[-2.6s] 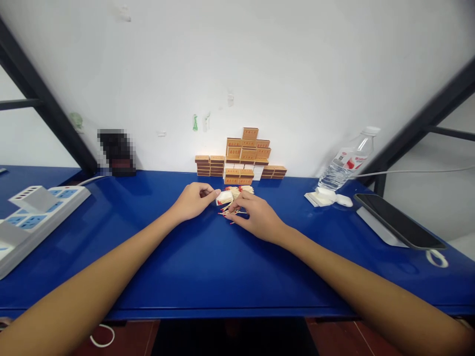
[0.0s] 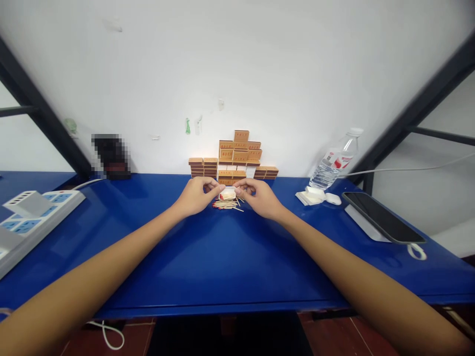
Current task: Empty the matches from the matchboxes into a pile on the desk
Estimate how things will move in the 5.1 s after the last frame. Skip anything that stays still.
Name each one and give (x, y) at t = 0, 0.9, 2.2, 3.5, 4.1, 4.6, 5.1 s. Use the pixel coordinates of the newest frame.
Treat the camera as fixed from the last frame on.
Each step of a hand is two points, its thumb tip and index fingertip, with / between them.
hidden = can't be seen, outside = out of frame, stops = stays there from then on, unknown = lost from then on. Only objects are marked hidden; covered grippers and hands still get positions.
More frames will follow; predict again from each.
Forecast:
white matchbox tray: (229, 192) (228, 188) (258, 167) (236, 185) (249, 171) (285, 179) (316, 187)
pile of red-tipped matches: (227, 203) (227, 203) (235, 197) (232, 198) (231, 197) (233, 196) (229, 197)
left hand: (226, 186)/(222, 194) (223, 200)/(215, 187) (228, 206)/(225, 207) (224, 211)/(222, 209) (223, 208)/(224, 209) (223, 205)/(221, 209) (213, 189)/(212, 188)
right hand: (235, 189)/(233, 189) (237, 191)/(236, 189) (266, 170)/(266, 169) (244, 184)/(244, 183) (261, 172)/(260, 170) unknown

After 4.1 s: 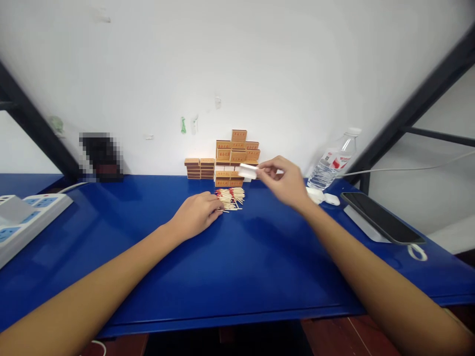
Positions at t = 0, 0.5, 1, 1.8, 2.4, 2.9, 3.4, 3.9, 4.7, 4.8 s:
white matchbox tray: (248, 171) (287, 181) (316, 188) stops
orange matchbox: (192, 161) (192, 161) (192, 161) (192, 162) (183, 170) (174, 177) (164, 184) (152, 192) stops
orange matchbox: (193, 166) (193, 166) (193, 166) (192, 168) (184, 175) (178, 177) (172, 178) hidden hidden hidden
orange matchbox sleeve: (207, 161) (207, 161) (207, 161) (207, 161) (207, 161) (207, 161) (207, 161) (206, 159) (190, 185) (202, 187)
orange matchbox sleeve: (207, 166) (207, 166) (207, 166) (207, 166) (207, 166) (207, 166) (207, 166) (206, 166) (191, 197) hidden
left hand: (221, 210)/(222, 211) (221, 207)/(219, 211) (211, 190)/(209, 189) (198, 168)/(190, 164) (195, 180)/(190, 169) (201, 176)/(191, 168) (179, 184)/(177, 174) (209, 171)/(207, 157) (201, 199)/(194, 189) (212, 200)/(206, 188)

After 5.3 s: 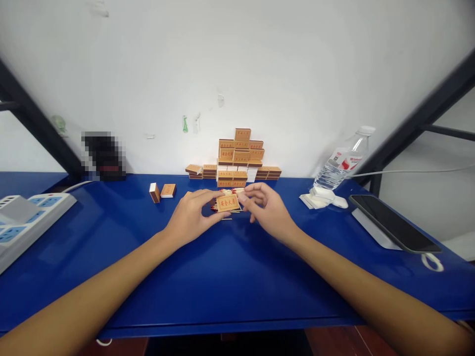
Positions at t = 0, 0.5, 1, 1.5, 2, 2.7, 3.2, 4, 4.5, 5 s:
orange matchbox sleeve: (227, 203) (227, 203) (258, 181) (267, 165) stops
white matchbox tray: hidden (214, 207) (224, 199) (223, 200) (222, 199) (210, 189) (220, 198) (227, 202) stops
left hand: (229, 213)/(226, 194) (230, 213)/(227, 194) (226, 207)/(222, 192) (227, 210)/(222, 193) (226, 209)/(222, 194) (214, 197)/(208, 186) (220, 206)/(217, 191) (220, 204)/(221, 193) (220, 206)/(221, 201) (220, 203)/(222, 199)
right hand: (241, 196)/(246, 191) (238, 196)/(237, 202) (262, 178)/(264, 185) (272, 159)/(275, 167) (269, 162)/(270, 170) (228, 219)/(231, 218) (232, 196)/(232, 200) (230, 200)/(234, 199) (233, 212)/(236, 204) (229, 223)/(233, 222)

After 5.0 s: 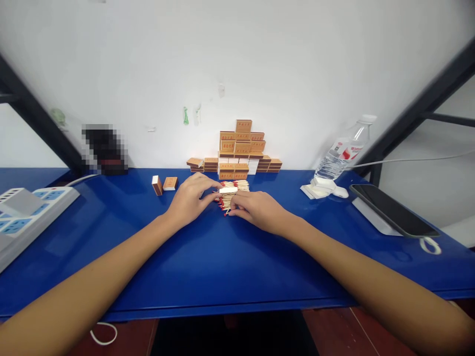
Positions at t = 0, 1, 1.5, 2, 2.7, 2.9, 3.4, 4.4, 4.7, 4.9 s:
white matchbox tray: (229, 190) (230, 189) (299, 184) (298, 191) stops
orange matchbox sleeve: hidden hidden (194, 190) (194, 190) (199, 188) (217, 193) (219, 181) (235, 179) (238, 183) (248, 175)
left hand: (221, 193)/(224, 189) (224, 189)/(222, 184) (176, 161)/(170, 158) (172, 185)/(153, 171) (207, 195)/(207, 184) (222, 201)/(226, 183) (220, 193)/(218, 177) (221, 194)/(217, 184) stops
right hand: (231, 213)/(235, 212) (231, 189)/(233, 195) (299, 176)/(301, 181) (294, 197)/(291, 184) (243, 186)/(242, 187) (224, 195)/(230, 190) (250, 168)/(251, 173) (256, 172)/(258, 177) (244, 178)/(250, 187) (250, 175)/(258, 182)

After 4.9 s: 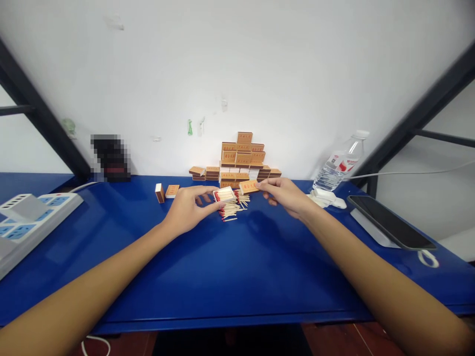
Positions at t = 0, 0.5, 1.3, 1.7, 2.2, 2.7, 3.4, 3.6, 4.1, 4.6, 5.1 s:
orange matchbox: (160, 193) (160, 193) (160, 193) (160, 193) (160, 193) (160, 193) (160, 193) (160, 193) (161, 191) (159, 192) (214, 190)
orange matchbox sleeve: (249, 186) (276, 168) stops
white matchbox tray: (224, 196) (222, 196) (224, 196) (225, 199) (228, 189) (229, 192) (257, 177) (292, 182) (305, 194) (305, 200) (304, 199)
left hand: (225, 204)/(221, 192) (222, 205)/(221, 191) (223, 206)/(219, 192) (224, 208)/(223, 191) (222, 193)/(225, 184) (222, 196)/(226, 190) (196, 178)/(196, 169) (174, 176)/(162, 172) (172, 200)/(163, 183) (163, 203)/(167, 194) (217, 203)/(217, 184)
right hand: (251, 186)/(259, 193) (282, 169)/(286, 172) (280, 162)/(282, 166) (228, 195)/(230, 205) (231, 192)/(233, 193) (234, 196)/(235, 193) (262, 176)/(265, 176) (295, 177)/(300, 180) (303, 191)/(297, 191) (302, 196)/(296, 194) (237, 192)/(233, 190)

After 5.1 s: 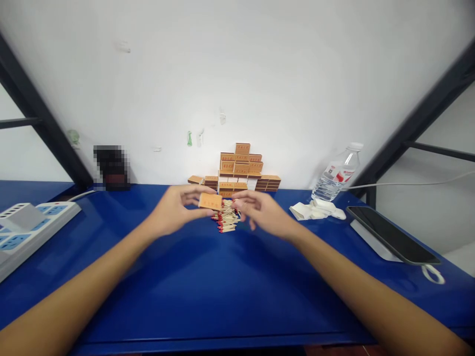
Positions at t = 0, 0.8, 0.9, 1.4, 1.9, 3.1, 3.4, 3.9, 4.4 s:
orange matchbox: (211, 202) (225, 210) (225, 207) (220, 204) (219, 211) (202, 193) (201, 195) (207, 198) (213, 197)
left hand: (215, 214)/(215, 194) (227, 221)/(230, 201) (223, 215)/(225, 198) (223, 214)/(220, 197) (225, 221)/(223, 203) (201, 184)/(211, 197) (198, 182)/(211, 196) (209, 190)/(219, 201) (217, 209)/(216, 189)
right hand: (235, 202)/(232, 200) (222, 215)/(220, 216) (224, 213)/(222, 212) (235, 200)/(235, 203) (225, 213)/(229, 219) (227, 217)/(228, 223) (227, 222)/(227, 225) (227, 222)/(226, 225) (234, 214)/(234, 218)

